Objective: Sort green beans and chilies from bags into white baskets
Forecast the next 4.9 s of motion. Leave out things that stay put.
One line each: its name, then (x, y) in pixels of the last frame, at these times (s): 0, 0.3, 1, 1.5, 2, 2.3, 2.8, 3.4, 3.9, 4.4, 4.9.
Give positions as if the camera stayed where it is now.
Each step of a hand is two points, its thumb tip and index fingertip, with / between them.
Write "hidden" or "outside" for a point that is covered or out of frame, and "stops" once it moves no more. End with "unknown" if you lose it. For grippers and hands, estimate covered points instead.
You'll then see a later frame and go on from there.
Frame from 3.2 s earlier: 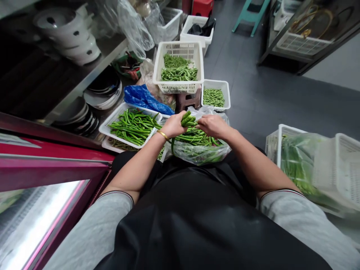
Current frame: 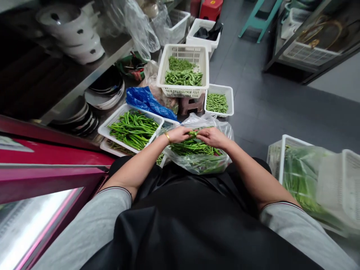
bunch of long green chilies: (190, 135) (187, 134) (184, 135) (184, 136) (177, 131) (190, 136) (185, 132) (193, 136) (187, 132) (194, 138) (173, 123)
left hand: (189, 135)/(192, 135) (193, 134)/(194, 136) (182, 136)/(182, 135) (183, 137)/(182, 134) (182, 134)/(179, 134) (192, 141)/(189, 140) (193, 135)/(190, 133) (194, 142)/(195, 138) (193, 139)/(194, 136) (196, 142)/(197, 140) (188, 133)/(187, 125)
right hand: (197, 136)/(198, 140) (198, 130)/(197, 135) (204, 145)/(203, 145) (199, 143)/(198, 141) (200, 135)/(199, 131) (201, 136)/(202, 142) (207, 142)/(208, 146) (206, 134)/(206, 138) (214, 138)/(208, 145) (203, 140)/(204, 142) (204, 141)/(201, 140)

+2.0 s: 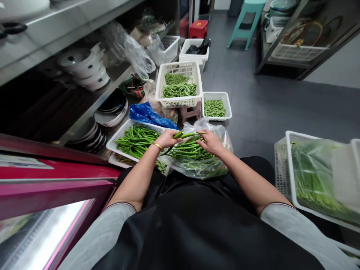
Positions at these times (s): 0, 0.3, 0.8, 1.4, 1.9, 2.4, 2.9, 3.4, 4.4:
bunch of long green chilies: (175, 138) (187, 141) (182, 138) (191, 142) (185, 138) (192, 143) (169, 131) (193, 142) (188, 140)
left hand: (181, 140)/(178, 141) (190, 146)/(187, 145) (189, 140)/(187, 138) (193, 146)/(194, 143) (190, 144)/(191, 141) (194, 146)/(195, 145) (183, 139)/(182, 132) (193, 149)/(194, 143) (187, 146)/(186, 143)
right hand: (198, 140)/(197, 136) (196, 140)/(199, 145) (205, 146)/(207, 149) (203, 138)/(204, 142) (207, 140)/(204, 148) (201, 144)/(203, 146) (203, 146)/(202, 145) (198, 144)/(198, 146) (205, 141)/(205, 141)

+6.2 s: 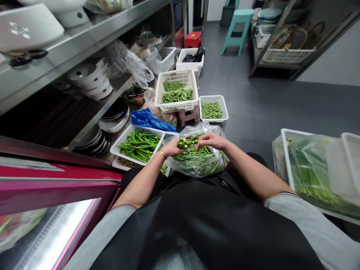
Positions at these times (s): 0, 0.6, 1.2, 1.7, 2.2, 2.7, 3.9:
bunch of long green chilies: (183, 144) (188, 149) (142, 135) (141, 139) hidden hidden hidden
left hand: (185, 152)/(185, 147) (186, 155)/(190, 149) (141, 130)/(140, 125) (150, 139)/(151, 132) (155, 142)/(155, 133) (188, 156)/(190, 148) (187, 147)/(186, 150)
right hand: (196, 144)/(197, 148) (194, 151)/(197, 155) (186, 149)/(184, 143) (193, 157)/(191, 155) (196, 139)/(199, 138) (195, 147)/(194, 147) unknown

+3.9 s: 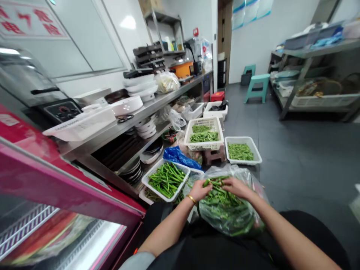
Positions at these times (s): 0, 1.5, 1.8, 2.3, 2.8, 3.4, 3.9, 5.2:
bunch of long green chilies: (207, 183) (199, 179) (203, 180) (212, 181) (202, 177) (214, 181) (208, 177) (217, 190)
left hand: (213, 185)/(212, 188) (208, 181)/(208, 180) (210, 181)/(212, 182) (214, 185)/(215, 184) (207, 180)/(205, 179) (214, 186)/(215, 183) (210, 181)/(213, 178) (217, 197)/(221, 191)

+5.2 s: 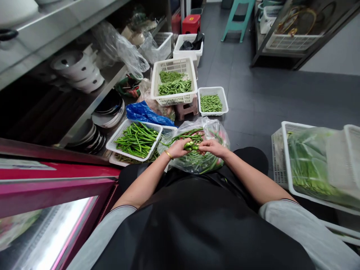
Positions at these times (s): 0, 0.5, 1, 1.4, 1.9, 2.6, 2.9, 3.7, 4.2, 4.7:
bunch of long green chilies: (190, 146) (178, 141) (181, 143) (184, 139) (178, 142) (179, 139) (183, 142) (171, 133) (173, 140) (173, 140)
left hand: (190, 151)/(193, 146) (180, 148)/(179, 145) (180, 149)/(182, 145) (185, 144)/(187, 138) (179, 147)/(180, 143) (188, 147)/(184, 139) (190, 150)/(188, 142) (178, 141)/(174, 135) (179, 146)/(177, 141) (180, 146)/(178, 139)
right hand: (198, 149)/(198, 153) (193, 142)/(194, 139) (199, 140)/(197, 140) (188, 140)/(192, 143) (200, 143)/(203, 141) (185, 131)/(188, 136) (184, 137)/(189, 139) (197, 136)/(196, 135) (196, 145)/(193, 141) (196, 142)/(197, 142)

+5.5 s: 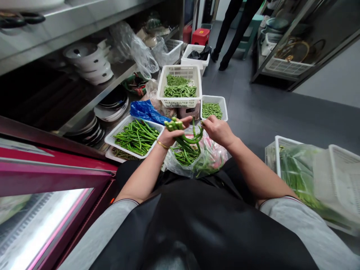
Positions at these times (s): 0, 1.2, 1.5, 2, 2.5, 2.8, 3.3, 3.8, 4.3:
bunch of long green chilies: (180, 133) (147, 136) (111, 111) hidden hidden hidden hidden hidden hidden
small bunch of green chilies: hidden hidden hidden hidden (185, 132) (180, 146) (187, 146) (177, 126) (172, 124)
clear plastic bag of green chilies: (197, 152) (197, 153) (197, 153) (197, 153) (197, 153) (197, 153) (203, 150) (203, 149) (197, 148)
left hand: (185, 132)/(184, 127) (148, 131)/(150, 125) (115, 111)/(110, 107) (122, 130)/(119, 128) (172, 122)/(174, 119) (188, 139)/(186, 142) (186, 146)/(189, 143) (182, 130)/(181, 133) (177, 128)/(179, 125)
right hand: (202, 128)/(202, 128) (184, 134)/(187, 134) (192, 132)/(196, 136) (193, 131)/(198, 135) (186, 122)/(194, 127) (192, 133)/(195, 134) (225, 159)/(226, 157) (229, 164)/(225, 161) (214, 144)/(212, 143)

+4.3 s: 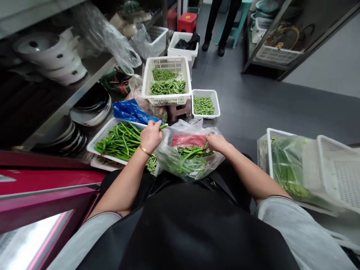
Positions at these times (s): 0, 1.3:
small bunch of green chilies: (159, 127) (180, 143)
left hand: (166, 131)/(168, 127) (188, 148)/(188, 147)
right hand: (206, 145)/(204, 143) (197, 151)/(197, 147)

